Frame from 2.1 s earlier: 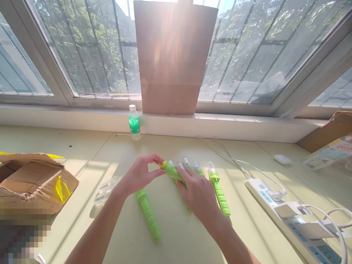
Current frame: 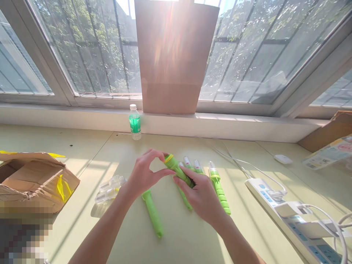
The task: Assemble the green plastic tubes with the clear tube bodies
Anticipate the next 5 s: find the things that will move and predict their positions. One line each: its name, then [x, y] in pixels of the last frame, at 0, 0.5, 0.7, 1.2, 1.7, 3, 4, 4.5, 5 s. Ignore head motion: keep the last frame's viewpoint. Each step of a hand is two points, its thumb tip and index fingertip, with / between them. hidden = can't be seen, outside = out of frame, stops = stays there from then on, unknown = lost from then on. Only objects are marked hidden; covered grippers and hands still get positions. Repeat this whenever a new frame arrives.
green ribbed plastic tube: [181, 173] [182, 173] [183, 175] [186, 182] [186, 180] [187, 175] [187, 173] [187, 174] [189, 176]
yellow plastic ring: [169, 159] [169, 158] [171, 158] [172, 156] [173, 159] [174, 158] [174, 161] [173, 160] [177, 160]
left hand: [173, 170]/[163, 163] [175, 170]/[163, 163] [176, 171]/[163, 163] [177, 170]/[165, 162] [178, 172]/[168, 163] [174, 169]/[170, 165] stops
right hand: [176, 178]/[174, 181] [177, 178]/[176, 184] [176, 178]/[178, 186] [179, 175]/[181, 189] [178, 176]/[177, 179] [183, 174]/[184, 184] [183, 176]/[179, 175] [182, 178]/[180, 173] [182, 179]/[182, 175]

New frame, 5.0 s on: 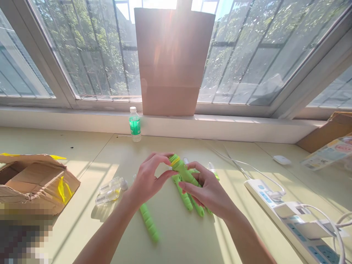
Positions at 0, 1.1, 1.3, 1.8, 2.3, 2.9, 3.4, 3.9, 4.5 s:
green ribbed plastic tube: [188, 177] [187, 178] [188, 177] [187, 176] [187, 183] [187, 179] [187, 180] [188, 177] [190, 184]
right hand: [180, 180]/[181, 176] [184, 172]/[183, 185] [179, 178]/[182, 176] [181, 176]/[180, 175] [183, 171]/[183, 186] [182, 173]/[181, 180] [184, 172]/[181, 182] [185, 173]/[183, 183] [186, 173]/[178, 178]

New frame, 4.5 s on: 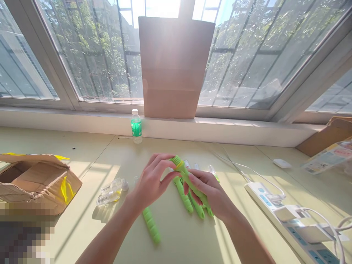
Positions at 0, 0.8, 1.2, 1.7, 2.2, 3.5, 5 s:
green ribbed plastic tube: [191, 185] [190, 180] [190, 181] [190, 183] [191, 184] [183, 182] [173, 197]
yellow plastic ring: [180, 165] [179, 166] [180, 167] [180, 166] [180, 167] [174, 172] [166, 191]
left hand: [175, 174]/[176, 170] [177, 176]/[175, 171] [176, 176]/[176, 172] [177, 175]/[176, 173] [176, 176]/[175, 178] [138, 180]/[142, 183] [151, 177]/[154, 164]
right hand: [188, 174]/[180, 179] [183, 177]/[184, 178] [182, 181]/[182, 178] [187, 175]/[184, 186] [188, 174]/[185, 186] [183, 179]/[186, 193] [162, 201]/[169, 206]

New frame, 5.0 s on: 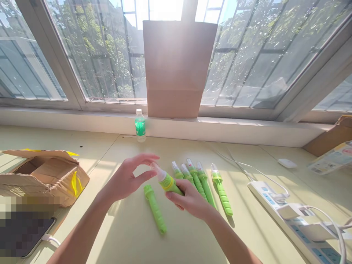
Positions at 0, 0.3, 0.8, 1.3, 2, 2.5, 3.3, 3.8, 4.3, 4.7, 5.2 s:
green ribbed plastic tube: [177, 191] [177, 189] [182, 184] [181, 181] [183, 181] [186, 179] stops
yellow plastic ring: [169, 185] [170, 182] [176, 179] [174, 175] [174, 177] [175, 172] stops
white nozzle tip: [158, 172] [159, 169] [165, 164] [164, 164] [164, 171] [165, 167] [164, 163] [164, 165] stops
clear plastic tube body: hidden hidden [115, 192] [130, 161] [161, 169] [161, 165] [161, 161] [162, 164] stops
left hand: [156, 171]/[159, 160] [129, 184]/[130, 175] [114, 196]/[117, 188] [126, 161]/[131, 159] [163, 159]/[164, 166] [165, 167]/[166, 159] [166, 155]/[163, 148] [166, 157]/[162, 150] [162, 151]/[159, 149] [164, 156]/[159, 150] [163, 154]/[161, 155]
right hand: [166, 195]/[173, 199] [167, 193]/[174, 197] [171, 188]/[178, 193] [173, 184]/[179, 188] [177, 186]/[183, 183] [180, 182]/[180, 177] [180, 177]/[177, 172] stops

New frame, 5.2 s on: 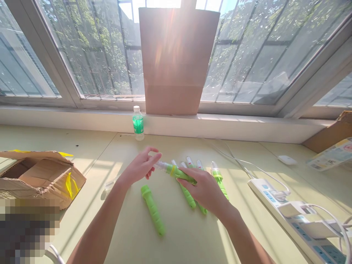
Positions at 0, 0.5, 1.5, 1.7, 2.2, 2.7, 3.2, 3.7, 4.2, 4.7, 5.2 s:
green ribbed plastic tube: [186, 177] [187, 177] [187, 178] [187, 178] [187, 179] [174, 177] [177, 186] [170, 185] [170, 190] [166, 190] [165, 195]
yellow plastic ring: [173, 171] [174, 170] [174, 171] [173, 172] [174, 172] [165, 173] [164, 177] [163, 180] [161, 180] [160, 183] [158, 183]
white nozzle tip: [162, 166] [163, 164] [164, 166] [162, 166] [165, 166] [155, 169] [156, 170] [156, 174] [155, 173] [152, 174] [151, 175]
clear plastic tube body: [159, 165] [160, 163] [161, 164] [160, 164] [162, 163] [154, 168] [154, 169] [154, 171] [153, 170] [151, 172] [150, 172]
left hand: [161, 153]/[159, 154] [161, 154]/[158, 150] [162, 158]/[159, 150] [161, 156]/[158, 150] [163, 158]/[160, 147] [158, 149]/[156, 157] [160, 151]/[156, 154] [161, 150]/[156, 160] [158, 149]/[155, 158] [145, 141]/[145, 158] [138, 139]/[143, 158]
right hand: [181, 178]/[176, 172] [181, 178]/[176, 172] [181, 178]/[176, 173] [181, 178]/[176, 171] [181, 180]/[177, 183] [176, 180]/[172, 172] [170, 185]/[176, 193] [170, 189]/[172, 195] [164, 190]/[169, 197] [167, 192]/[166, 197] [158, 201]/[167, 204]

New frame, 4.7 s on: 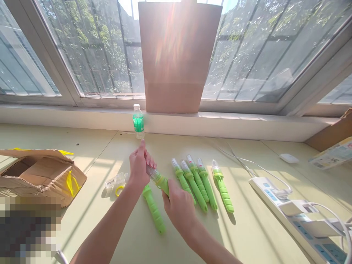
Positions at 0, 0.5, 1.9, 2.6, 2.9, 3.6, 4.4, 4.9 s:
green ribbed plastic tube: [167, 188] [165, 193] [164, 194] [163, 191] [166, 185] [172, 184] [176, 188] [176, 188]
green ribbed plastic tube: [154, 210] [154, 210] [154, 210] [154, 210] [154, 210] [154, 210] [154, 210] [155, 201]
yellow plastic ring: [161, 181] [158, 181] [159, 182] [158, 179] [160, 174] [168, 176] stops
white nozzle tip: [152, 172] [151, 173] hidden [155, 169] [156, 168] [164, 169] [162, 171] [162, 171]
clear plastic tube body: [151, 170] [149, 170] [152, 173] [153, 167] [155, 166] [163, 167] [161, 170] [161, 170]
left hand: [145, 139]/[145, 157] [138, 137]/[143, 156] [160, 147]/[155, 165] [164, 147]/[161, 160] [160, 153]/[156, 157] [159, 161]/[154, 163] [148, 165]/[145, 162] [126, 192]/[124, 196]
right hand: [167, 191]/[166, 195] [158, 200]/[167, 202] [159, 195]/[168, 199] [156, 193]/[160, 196] [168, 189]/[165, 177] [173, 188]/[173, 193] [161, 191]/[165, 198] [156, 206]/[160, 211]

